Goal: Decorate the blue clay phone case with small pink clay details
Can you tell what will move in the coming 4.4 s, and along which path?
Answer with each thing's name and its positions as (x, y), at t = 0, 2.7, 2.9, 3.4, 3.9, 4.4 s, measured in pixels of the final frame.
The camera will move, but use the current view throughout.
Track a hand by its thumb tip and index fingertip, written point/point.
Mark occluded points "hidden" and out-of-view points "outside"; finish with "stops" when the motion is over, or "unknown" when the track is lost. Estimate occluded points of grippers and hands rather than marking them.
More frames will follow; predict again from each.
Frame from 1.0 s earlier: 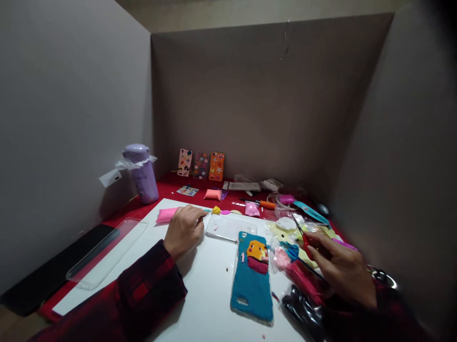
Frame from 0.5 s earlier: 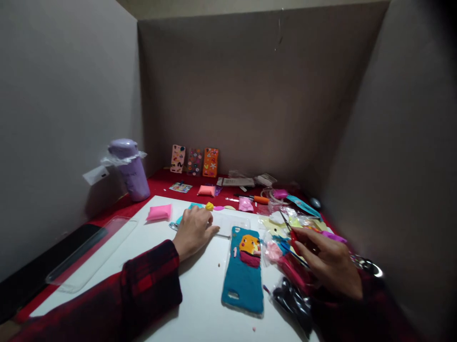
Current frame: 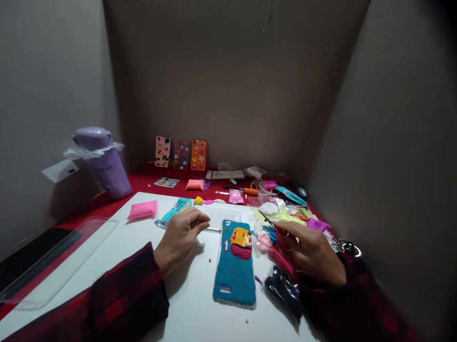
red-handled scissors: (276, 231) (282, 242) stops
left hand: (208, 221)/(209, 223) (204, 235)/(210, 236) (189, 215)/(193, 218) (177, 200)/(176, 204) (188, 203)/(188, 199) (161, 197)/(166, 195)

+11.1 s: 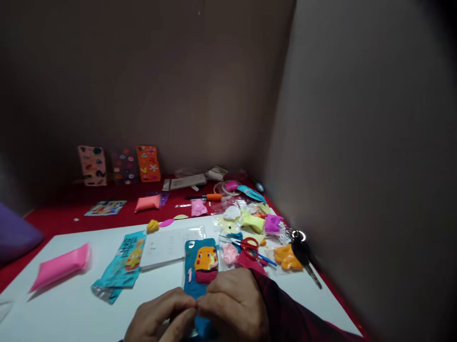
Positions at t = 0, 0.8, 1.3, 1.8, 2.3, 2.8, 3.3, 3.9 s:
right hand: (204, 304)/(199, 310) (290, 228)/(285, 220) (258, 231)/(252, 230) (253, 234)/(250, 234) (250, 228)/(248, 235) (242, 231)/(242, 236) (242, 230)/(244, 237) (246, 238)/(239, 237)

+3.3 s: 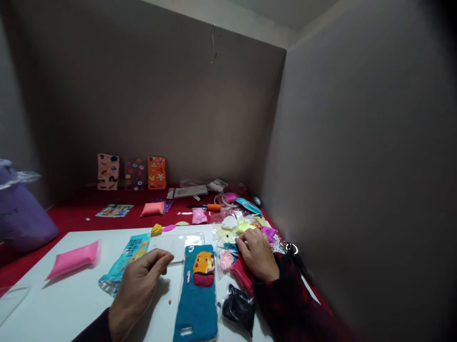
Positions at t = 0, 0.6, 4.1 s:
clear bag of dark teal clay: (231, 248) (231, 248) (234, 236)
left hand: (175, 254)/(172, 266) (168, 258)/(176, 257) (159, 248)/(165, 253)
right hand: (239, 238)/(241, 245) (243, 247)/(237, 245) (247, 238)/(250, 231)

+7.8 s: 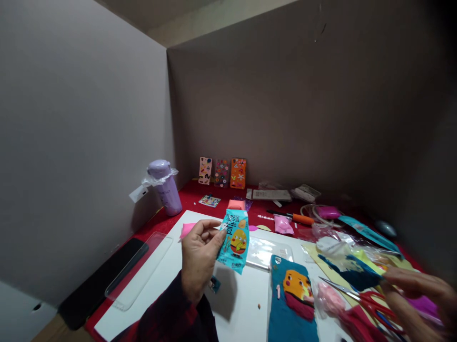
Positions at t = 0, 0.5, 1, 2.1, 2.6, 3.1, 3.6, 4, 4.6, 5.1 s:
turquoise cartoon snack packet: (234, 240) (233, 239) (223, 231) (270, 239) (274, 238) stops
clear bag of dark teal clay: hidden hidden hidden (354, 269) (355, 268) (340, 275) (328, 294) (335, 307) (335, 314) (329, 318)
left hand: (229, 229)/(221, 226) (228, 229)/(220, 226) (214, 228)/(217, 222) (255, 234)/(257, 227) (250, 226)/(252, 226) (290, 254)/(288, 254) (310, 267)/(322, 291) (323, 293)/(322, 289) (336, 314)/(331, 299) (317, 306)/(344, 317)

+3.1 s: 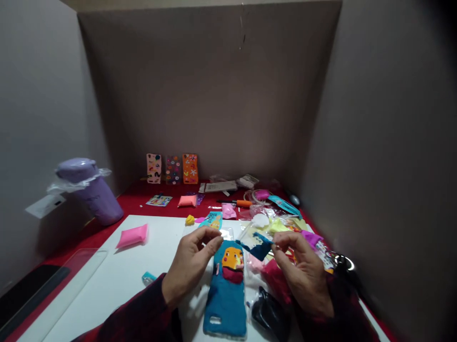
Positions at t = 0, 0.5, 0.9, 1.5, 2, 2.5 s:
clear bag of dark teal clay: (257, 243) (244, 260) (247, 268) (247, 274) (243, 278) (244, 280)
left hand: (221, 237)/(221, 237) (231, 243)/(241, 259) (239, 261)/(240, 258) (246, 274)/(246, 264) (235, 273)/(250, 273) (239, 270)/(246, 280)
right hand: (276, 247)/(278, 246) (269, 263)/(273, 267) (268, 272)/(269, 272) (258, 271)/(251, 267) (253, 278)/(246, 272) (254, 279)/(248, 279)

